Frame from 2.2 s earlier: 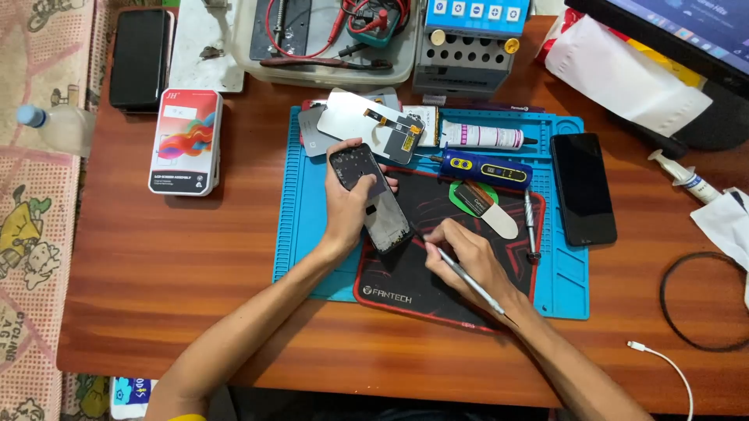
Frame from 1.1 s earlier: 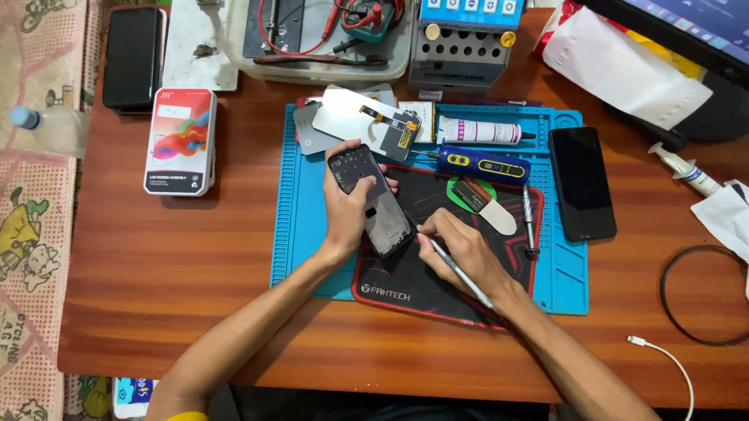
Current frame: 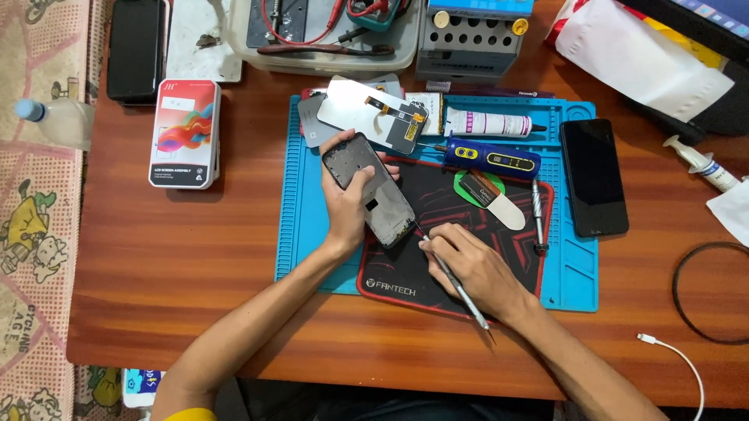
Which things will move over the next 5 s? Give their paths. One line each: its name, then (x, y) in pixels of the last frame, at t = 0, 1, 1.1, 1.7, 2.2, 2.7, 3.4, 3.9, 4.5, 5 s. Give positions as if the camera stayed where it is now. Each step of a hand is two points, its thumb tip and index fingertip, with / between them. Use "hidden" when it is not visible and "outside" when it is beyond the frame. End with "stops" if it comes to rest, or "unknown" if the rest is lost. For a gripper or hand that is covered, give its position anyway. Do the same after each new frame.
silver precision knife: (456, 284) (453, 294) (453, 292) (455, 294) (455, 286) (466, 287) (462, 288) (462, 286) (461, 284) (478, 265)
right hand: (430, 254)/(428, 252) (421, 261)/(418, 246) (425, 258)/(420, 246) (427, 254)/(421, 244) (427, 247)/(423, 245) (435, 252)/(431, 251) (436, 254)/(428, 249) (437, 254)/(428, 249) (429, 245)/(427, 246) (443, 240)/(440, 231)

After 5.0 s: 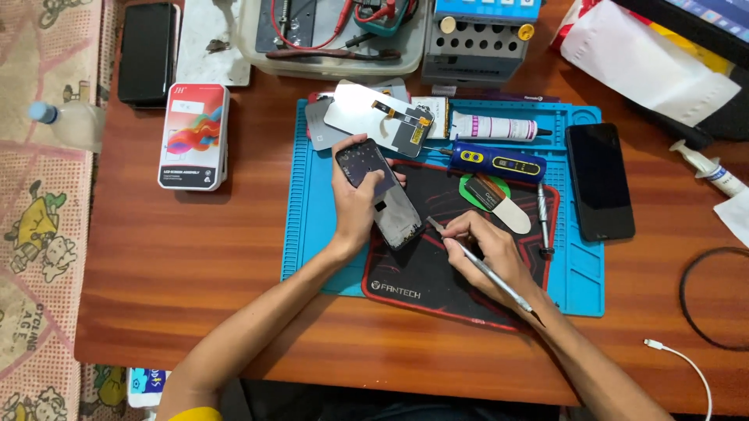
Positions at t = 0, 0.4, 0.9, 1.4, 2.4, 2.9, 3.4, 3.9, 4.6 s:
silver precision knife: (483, 268) (472, 273) (471, 273) (477, 267) (475, 268) (477, 254) (467, 279) stops
right hand: (448, 243)/(446, 233) (439, 247)/(439, 243) (438, 245)/(442, 246) (440, 241)/(442, 238) (435, 240)/(438, 239) (441, 227)/(438, 223) (437, 241)/(439, 242) stops

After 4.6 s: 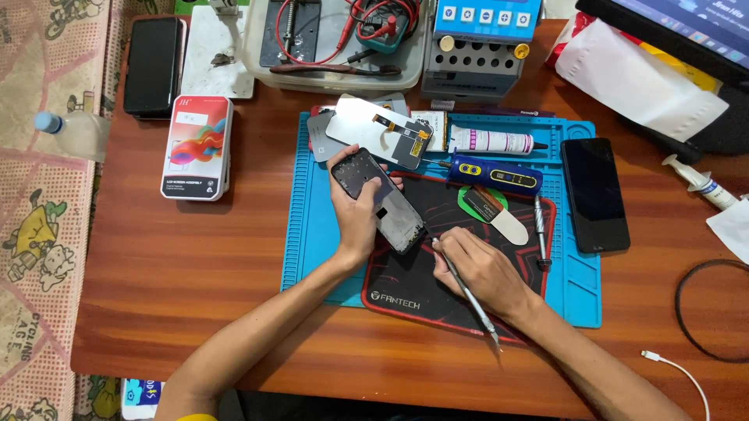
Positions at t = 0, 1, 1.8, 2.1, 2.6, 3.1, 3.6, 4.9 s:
silver precision knife: (466, 290) (462, 286) (469, 290) (465, 288) (479, 267) (474, 274) stops
right hand: (437, 252)/(439, 252) (429, 244)/(437, 251) (436, 250)/(445, 259) (433, 248)/(443, 257) (450, 240)/(447, 234) (442, 253)/(444, 244) stops

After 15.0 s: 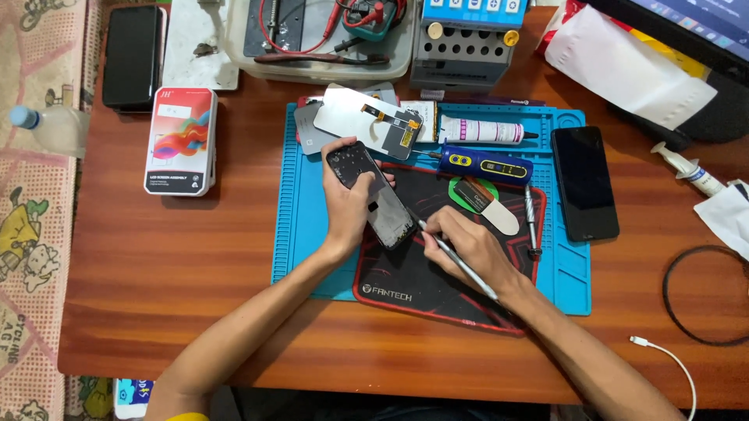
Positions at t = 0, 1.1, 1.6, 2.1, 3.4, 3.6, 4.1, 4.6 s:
black phone frame without screen: (370, 195) (380, 206) (381, 208) (381, 208) (375, 201) stops
silver precision knife: (458, 260) (458, 258) (457, 263) (458, 276) (472, 272) stops
left hand: (368, 173)/(354, 139) (376, 184)/(363, 150) (378, 186)/(365, 150) (378, 184)/(365, 149) (372, 177)/(360, 144) stops

